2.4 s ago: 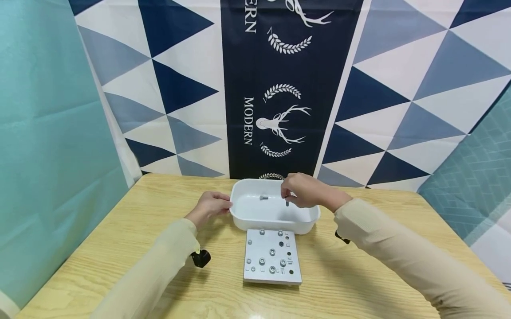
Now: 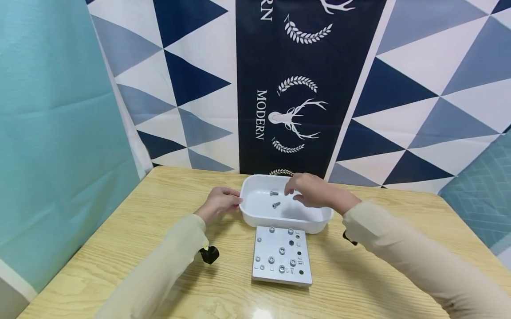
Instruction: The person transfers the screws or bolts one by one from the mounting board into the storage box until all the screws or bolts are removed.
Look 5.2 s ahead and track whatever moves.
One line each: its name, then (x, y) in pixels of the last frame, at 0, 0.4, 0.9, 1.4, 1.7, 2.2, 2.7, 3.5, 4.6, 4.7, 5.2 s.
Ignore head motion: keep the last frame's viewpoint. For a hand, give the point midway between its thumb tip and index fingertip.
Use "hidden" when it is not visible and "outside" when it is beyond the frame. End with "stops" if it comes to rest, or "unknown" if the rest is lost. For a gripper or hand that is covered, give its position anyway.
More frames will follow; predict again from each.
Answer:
black bolt: (291, 243) (291, 243) (291, 243) (291, 242) (291, 242) (291, 242) (291, 241) (291, 239) (293, 237) (293, 235) (291, 225)
right hand: (298, 198) (300, 223) (302, 240) (300, 245) (297, 246) (296, 245) (297, 243) (298, 242) (301, 238) (301, 237) (299, 225)

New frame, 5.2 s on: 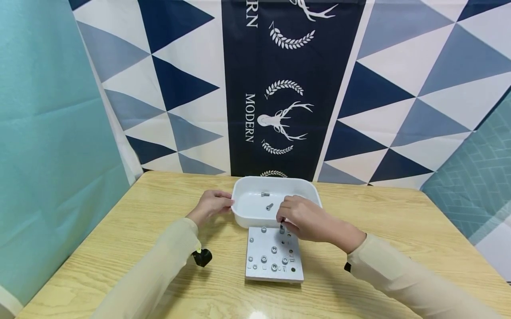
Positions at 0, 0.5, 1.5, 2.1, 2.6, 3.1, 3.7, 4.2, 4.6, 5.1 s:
black bolt: (282, 223) (281, 211) (283, 193) (274, 203) stops
right hand: (289, 223) (288, 210) (289, 190) (287, 187) (287, 204) (290, 233) (284, 249) (280, 251) stops

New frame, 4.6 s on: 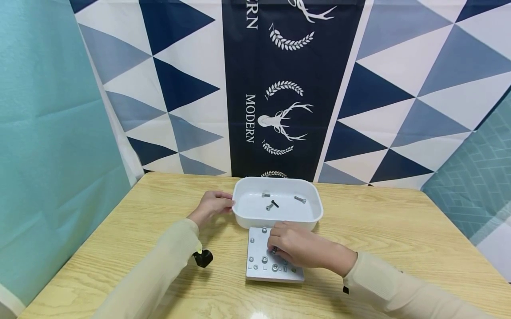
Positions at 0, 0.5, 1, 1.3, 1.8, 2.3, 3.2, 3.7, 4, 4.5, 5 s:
silver bolt: (275, 249) (275, 250) (275, 249) (275, 248) (275, 248) (275, 247) (275, 243) (276, 232) (276, 223) (277, 215) (280, 211)
right hand: (279, 252) (279, 252) (280, 251) (280, 251) (281, 251) (281, 250) (281, 245) (282, 233) (282, 224) (284, 215) (286, 210)

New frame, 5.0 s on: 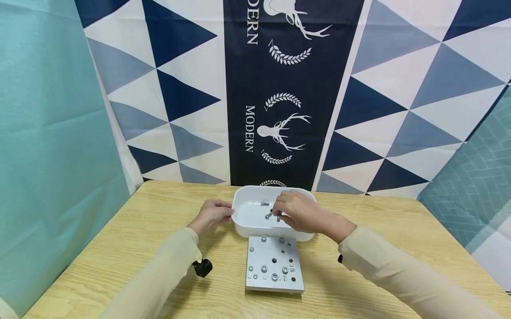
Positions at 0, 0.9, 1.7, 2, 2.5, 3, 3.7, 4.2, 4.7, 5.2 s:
silver bolt: (279, 218) (277, 209) (275, 201) (281, 205) stops
right hand: (285, 218) (283, 208) (281, 198) (286, 197) (283, 212) (281, 241) (280, 274) stops

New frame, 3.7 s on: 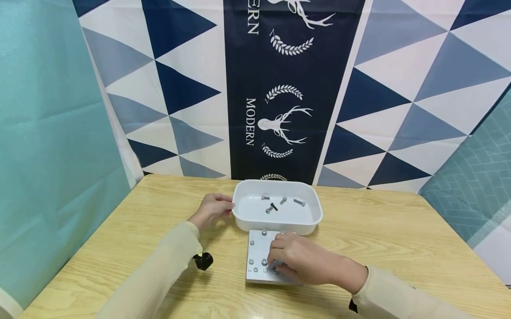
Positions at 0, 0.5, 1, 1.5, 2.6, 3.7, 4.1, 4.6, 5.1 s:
silver bolt: (275, 269) (275, 269) (275, 269) (274, 268) (278, 234) (286, 198) (284, 193) (280, 191) (281, 189)
right hand: (281, 268) (281, 271) (280, 273) (279, 271) (285, 233) (293, 197) (290, 192) (286, 189) (287, 186)

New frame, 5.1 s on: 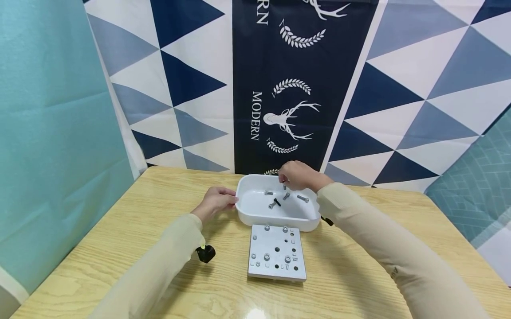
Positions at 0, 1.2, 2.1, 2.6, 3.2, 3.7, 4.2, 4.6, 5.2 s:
small silver bolt: (255, 237) (255, 237) (255, 237) (254, 237) (255, 237) (255, 234) (258, 227) (263, 219) (272, 203)
right hand: (292, 183) (289, 207) (271, 242) (264, 240) (262, 238) (262, 236) (264, 228) (269, 219) (279, 204)

